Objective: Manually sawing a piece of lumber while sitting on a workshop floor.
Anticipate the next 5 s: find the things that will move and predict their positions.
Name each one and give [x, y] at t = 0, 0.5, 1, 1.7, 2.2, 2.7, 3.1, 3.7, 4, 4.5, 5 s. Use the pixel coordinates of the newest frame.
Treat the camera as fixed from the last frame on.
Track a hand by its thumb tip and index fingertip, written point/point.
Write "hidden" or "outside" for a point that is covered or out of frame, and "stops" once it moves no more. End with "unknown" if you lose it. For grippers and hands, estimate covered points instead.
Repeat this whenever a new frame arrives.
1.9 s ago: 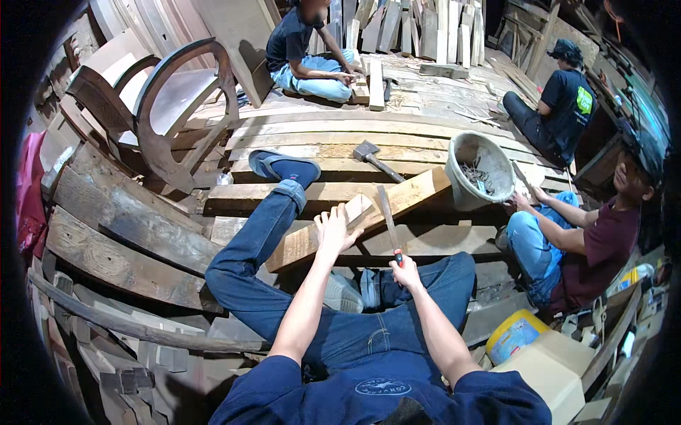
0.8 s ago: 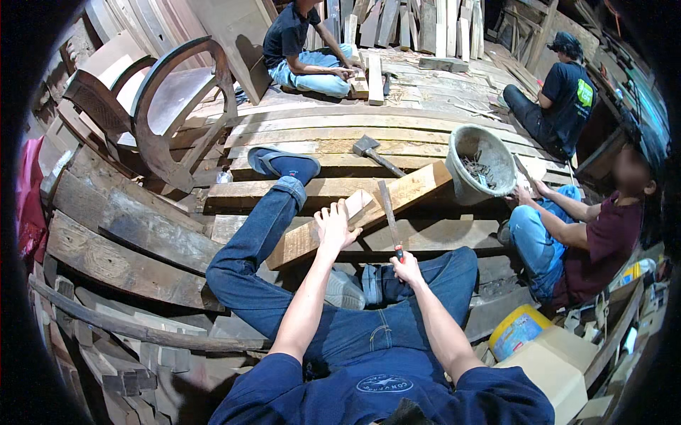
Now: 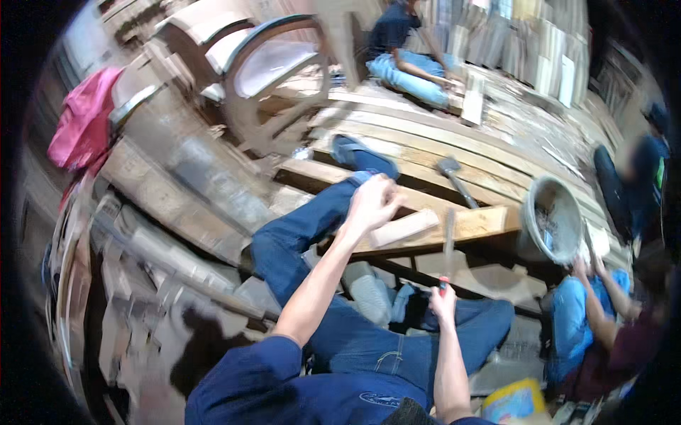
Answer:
metal file with red and black handle: [448, 253] [454, 244] [448, 238] [454, 242] [457, 242] [459, 242] [458, 240] [457, 241] [457, 241] [457, 242] [452, 246]
left hand: [404, 198]/[394, 196] [524, 222]/[504, 145] unknown
right hand: [435, 287]/[437, 287] [440, 277]/[440, 277] [437, 272]/[438, 274] [441, 275]/[443, 278] [445, 277]/[446, 279] [445, 276]/[446, 279] [445, 275]/[447, 279] [445, 275]/[446, 278] [445, 275]/[446, 277] [445, 278]/[446, 282] [440, 280]/[441, 285]

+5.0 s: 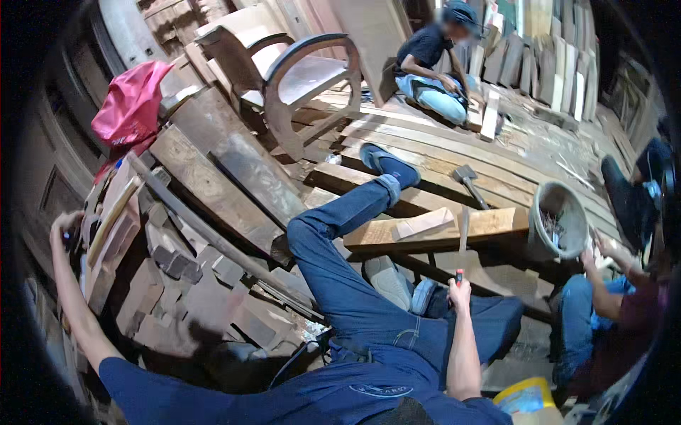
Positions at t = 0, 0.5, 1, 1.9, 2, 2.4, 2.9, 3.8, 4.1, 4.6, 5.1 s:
metal file with red and black handle: [463, 248] [460, 247] [455, 248] [448, 220] [449, 217] [449, 231] [447, 236] stops
left hand: [83, 207]/[80, 212] [230, 36]/[226, 26] [427, 217]/[417, 186] [430, 252]/[425, 215] [430, 248]/[426, 214] [429, 246]/[427, 214] [427, 245]/[424, 214] stops
right hand: [451, 279]/[452, 285] [449, 279]/[451, 283] [445, 279]/[450, 280] [445, 243]/[450, 244] [445, 240]/[451, 242] [444, 259]/[450, 261] [441, 265]/[448, 267] [438, 271]/[444, 271] stops

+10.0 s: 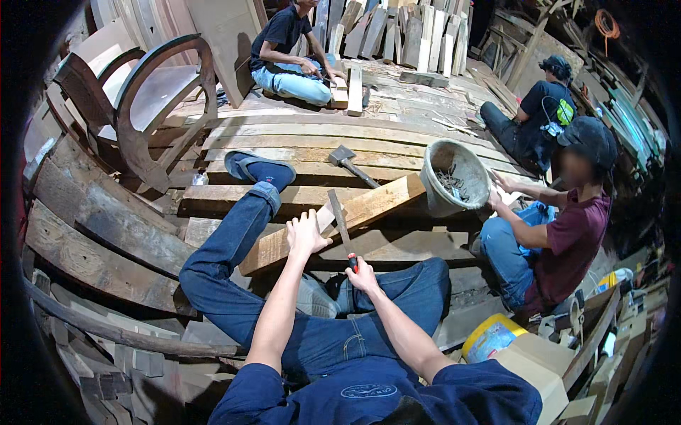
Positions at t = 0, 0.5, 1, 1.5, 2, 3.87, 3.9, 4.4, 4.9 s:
metal file with red and black handle: [342, 229] [342, 230] [343, 230] [344, 228] [349, 235] [346, 205] [346, 213] [346, 216] [346, 209]
right hand: [347, 269]/[353, 262] [346, 268]/[354, 265] [347, 268]/[356, 265] [353, 265]/[359, 261] [355, 275]/[363, 268] [352, 245]/[360, 242] [353, 250]/[361, 246] [353, 251]/[360, 248] [354, 242]/[360, 240]

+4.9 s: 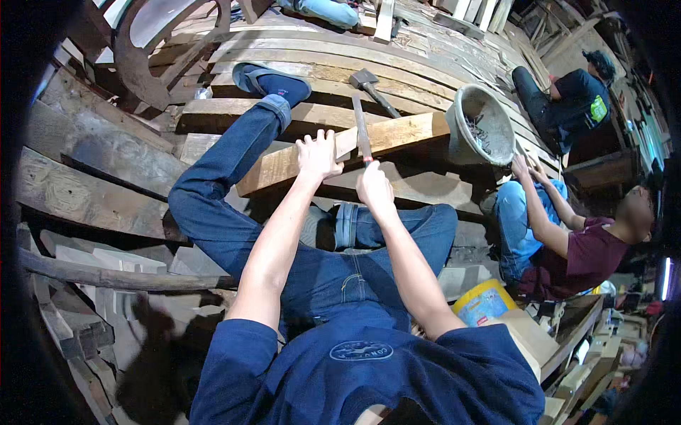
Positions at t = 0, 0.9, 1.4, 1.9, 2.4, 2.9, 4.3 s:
metal file with red and black handle: [363, 135] [366, 133] [370, 155] stops
small pale wooden block: [338, 145] [337, 143] [339, 145] [336, 143] [335, 139] [331, 133] [327, 137]
left hand: [338, 166]/[328, 135] [339, 168]/[330, 134] [341, 168]/[331, 134] [345, 153]/[332, 133] [340, 150]/[328, 135] [338, 130]/[328, 122] [335, 151]/[317, 130]
right hand: [366, 172]/[373, 171] [364, 174]/[375, 172] [364, 196]/[373, 193] [360, 193]/[368, 191] [361, 189]/[364, 196] stops

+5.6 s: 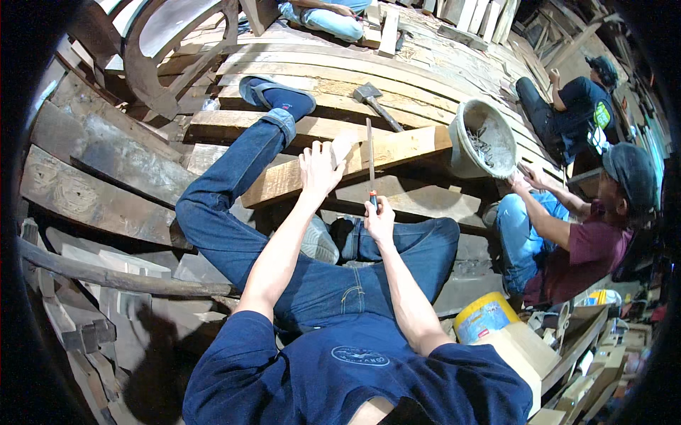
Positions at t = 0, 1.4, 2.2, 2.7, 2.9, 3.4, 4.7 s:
metal file with red and black handle: [371, 165] [367, 160] [364, 165] [363, 165] [359, 158] [360, 164] [360, 152]
right hand: [367, 202]/[371, 205] [369, 200]/[369, 201] [367, 201]/[368, 203] [368, 201]/[367, 205] [364, 193]/[365, 194] [363, 199]/[369, 194] [359, 186]/[368, 180]

